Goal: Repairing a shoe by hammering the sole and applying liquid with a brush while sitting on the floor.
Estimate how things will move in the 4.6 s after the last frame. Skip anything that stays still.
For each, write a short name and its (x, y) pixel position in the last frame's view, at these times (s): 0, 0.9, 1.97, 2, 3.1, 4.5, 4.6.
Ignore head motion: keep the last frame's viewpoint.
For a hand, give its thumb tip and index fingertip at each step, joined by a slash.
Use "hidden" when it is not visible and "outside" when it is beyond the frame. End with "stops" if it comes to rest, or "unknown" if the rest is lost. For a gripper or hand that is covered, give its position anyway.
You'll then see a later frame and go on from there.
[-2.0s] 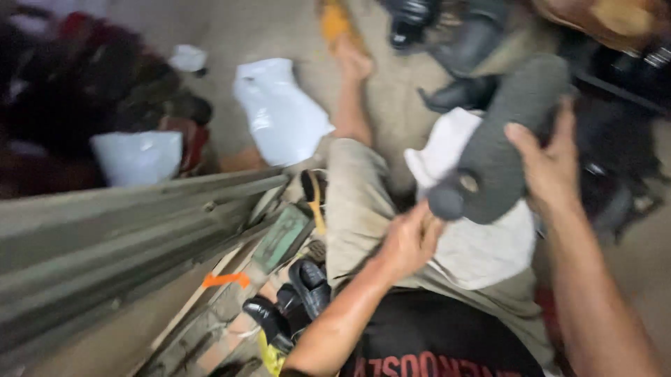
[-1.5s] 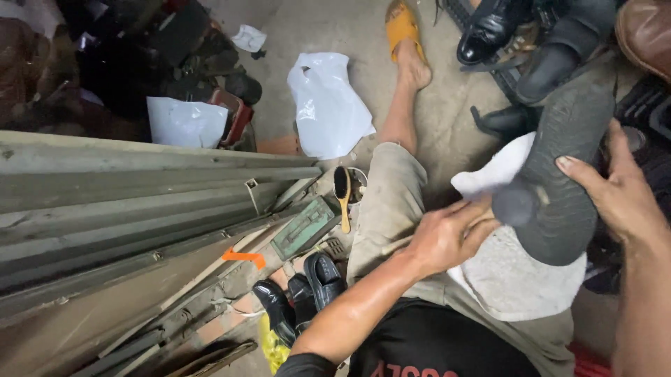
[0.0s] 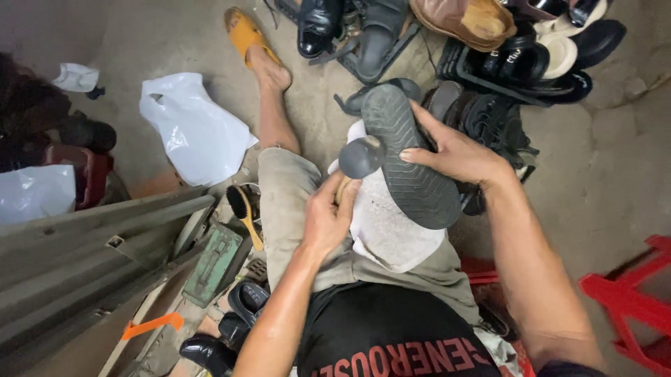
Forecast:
black sandal with gray treaded sole: (410, 157) (400, 159) (400, 156) (398, 153) (408, 175) (413, 188) (412, 189)
rubber mallet with wooden handle: (359, 161) (351, 137) (333, 144) (323, 140) (356, 153) (358, 181) (353, 166)
left hand: (356, 180)/(358, 167) (350, 164)/(345, 153) (328, 167)/(331, 179) (321, 167)/(326, 183) (346, 172)/(347, 158) (335, 203)/(341, 182) (347, 188)/(353, 174)
right hand: (404, 156)/(406, 102) (370, 175)/(417, 99) (391, 186)/(402, 112) (391, 186)/(402, 111) (394, 192)/(405, 142) (402, 209)/(412, 156) (403, 210)/(406, 160)

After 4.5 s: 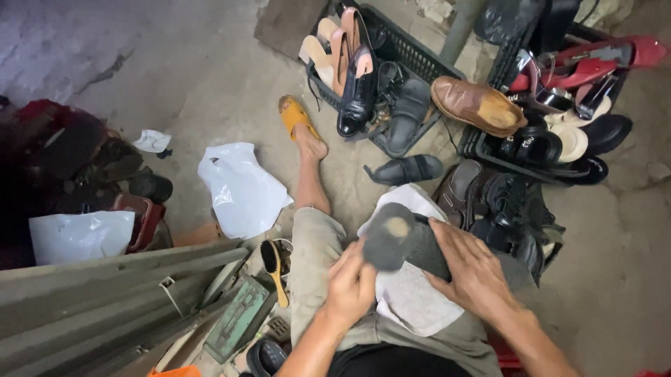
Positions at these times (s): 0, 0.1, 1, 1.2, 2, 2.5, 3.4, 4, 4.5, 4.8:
black sandal with gray treaded sole: (435, 251) (435, 252) (466, 251) (462, 242) (472, 222) (462, 204) (434, 197) (435, 204) (432, 224) (427, 232)
rubber mallet with wooden handle: (386, 241) (382, 228) (406, 239) (402, 239) (390, 266) (412, 251) (370, 230) (386, 219) (371, 231) (396, 232)
left hand: (365, 260)/(371, 241) (376, 247)/(381, 235) (394, 259)/(388, 236) (389, 261)/(382, 237) (375, 283)/(376, 258) (391, 272)/(388, 247) (364, 254)/(370, 270) (375, 241)/(378, 258) (362, 248)/(378, 268) (388, 250)/(391, 257)
right hand: (425, 271)/(433, 222) (427, 272)/(428, 225) (486, 279)/(482, 293) (485, 257)/(484, 257) (480, 221)/(498, 206) (446, 227)/(464, 212) (433, 209)/(459, 181) (446, 205)/(455, 185) (435, 230)/(443, 200) (433, 230)/(443, 200)

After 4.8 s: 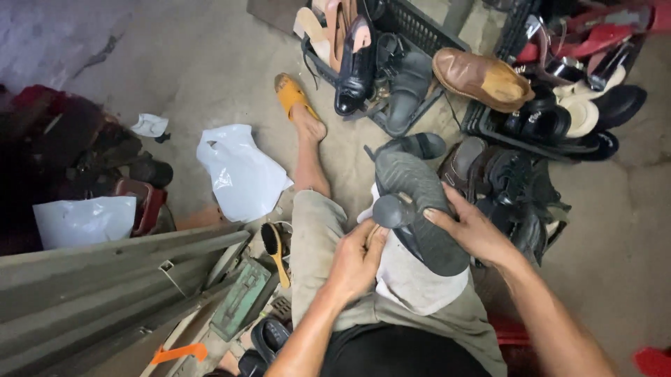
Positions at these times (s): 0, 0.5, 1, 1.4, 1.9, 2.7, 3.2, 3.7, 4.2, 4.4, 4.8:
black sandal with gray treaded sole: (423, 212) (436, 223) (440, 227) (442, 227) (456, 228) (454, 214) (453, 213) (446, 204) (420, 198) (412, 200) (431, 216)
rubber mallet with wooden handle: (390, 213) (382, 220) (389, 216) (380, 219) (358, 208) (394, 214) (405, 220) (428, 229) (426, 226) (423, 230) (439, 243)
left hand: (381, 231)/(385, 237) (369, 239)/(366, 257) (391, 230)/(385, 240) (368, 247)/(374, 242) (355, 236)/(346, 262) (385, 236)/(385, 237) (391, 241)/(387, 245) (428, 237)/(415, 213) (435, 244)/(413, 208) (428, 245)/(409, 211) (432, 259)/(425, 225)
right hand: (428, 210)/(439, 179) (443, 225)/(452, 190) (450, 236)/(453, 195) (451, 238)/(455, 193) (475, 239)/(471, 193) (426, 238)/(459, 175) (443, 242)/(456, 179) (455, 254)/(471, 183) (443, 253)/(453, 190) (438, 257)/(443, 191) (445, 255)/(451, 209)

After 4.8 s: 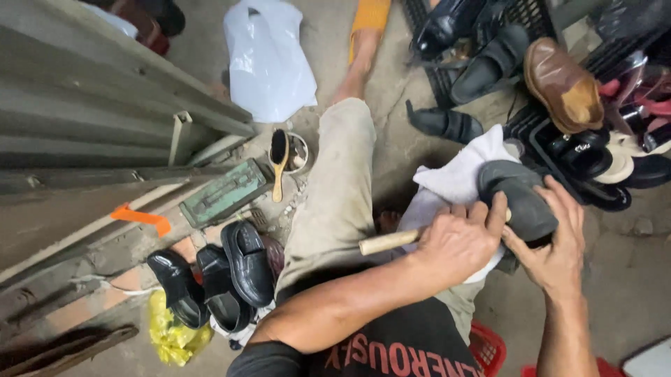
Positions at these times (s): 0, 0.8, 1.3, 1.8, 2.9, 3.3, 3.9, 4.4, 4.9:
black sandal with gray treaded sole: (511, 188) (493, 198) (487, 200) (495, 199) (507, 199) (491, 194) (490, 189) (490, 185) (487, 171)
rubber mallet with wooden handle: (505, 216) (506, 237) (499, 238) (488, 236) (514, 238) (493, 231) (471, 217) (468, 180) (465, 169)
left hand: (486, 228)/(501, 194) (502, 250)/(506, 219) (492, 256)/(502, 219) (468, 252)/(481, 216) (375, 141)/(369, 115) (361, 146)/(361, 116) (450, 261)/(454, 208) (447, 204)/(447, 170) (449, 189)/(439, 171)
right hand: (504, 228)/(537, 190) (508, 227)/(530, 209) (498, 234)/(521, 209) (489, 241)/(524, 209) (504, 240)/(542, 208) (484, 238)/(523, 201) (471, 228)/(505, 190) (463, 209)/(512, 158) (466, 204)/(495, 145)

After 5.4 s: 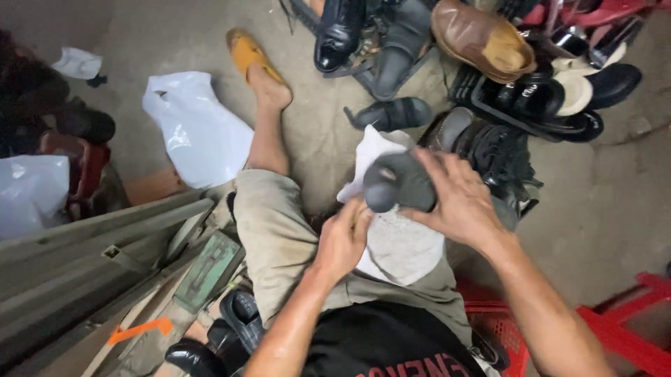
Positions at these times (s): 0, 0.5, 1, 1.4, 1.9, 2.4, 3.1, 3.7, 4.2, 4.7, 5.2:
black sandal with gray treaded sole: (421, 185) (429, 184) (455, 193) (443, 193) (435, 193) (475, 181) (457, 163) (449, 164) (447, 161) (428, 168) (428, 173)
rubber mallet with wooden handle: (381, 192) (363, 185) (350, 177) (366, 184) (369, 197) (370, 206) (362, 226) (374, 202) (380, 212) (375, 210) (365, 202)
left hand: (369, 209)/(371, 208) (352, 202)/(357, 213) (344, 198)/(355, 221) (352, 208)/(358, 219) (360, 214)/(363, 221) (371, 222)/(367, 202) (363, 239)/(360, 207) (366, 217)/(368, 205) (372, 230)/(370, 229) (370, 225)/(374, 217) (359, 219)/(359, 232)
right hand: (405, 217)/(417, 153) (412, 214)/(424, 149) (440, 227)/(441, 159) (433, 229)/(424, 166) (420, 226)/(402, 166) (476, 229)/(473, 222) (459, 156)/(483, 144) (446, 153)/(480, 138) (445, 147)/(468, 128) (418, 161)/(455, 122) (418, 178)/(439, 125)

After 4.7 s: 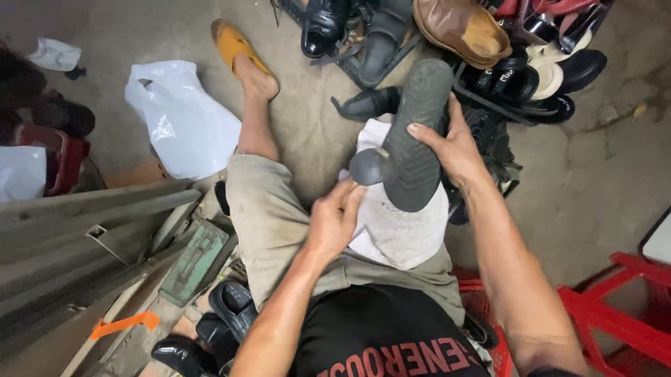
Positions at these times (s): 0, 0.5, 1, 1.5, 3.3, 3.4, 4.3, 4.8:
black sandal with gray treaded sole: (417, 135) (417, 139) (419, 154) (417, 151) (377, 158) (381, 158) (424, 151) (413, 150)
rubber mallet with wooden handle: (368, 168) (359, 158) (355, 157) (377, 155) (458, 244) (458, 244) (301, 200) (370, 187)
left hand: (362, 189)/(366, 182) (352, 183)/(351, 197) (349, 186)/(359, 196) (375, 177)/(372, 160) (387, 205)/(400, 189) (382, 189)/(424, 151) (305, 221)/(298, 213) (355, 214)/(347, 221)
right hand: (407, 126)/(442, 90) (408, 142)/(427, 92) (407, 158)/(420, 104) (405, 156)/(414, 101) (375, 165)/(390, 108) (372, 162)/(387, 107) (420, 152)/(436, 108) (411, 154)/(424, 106)

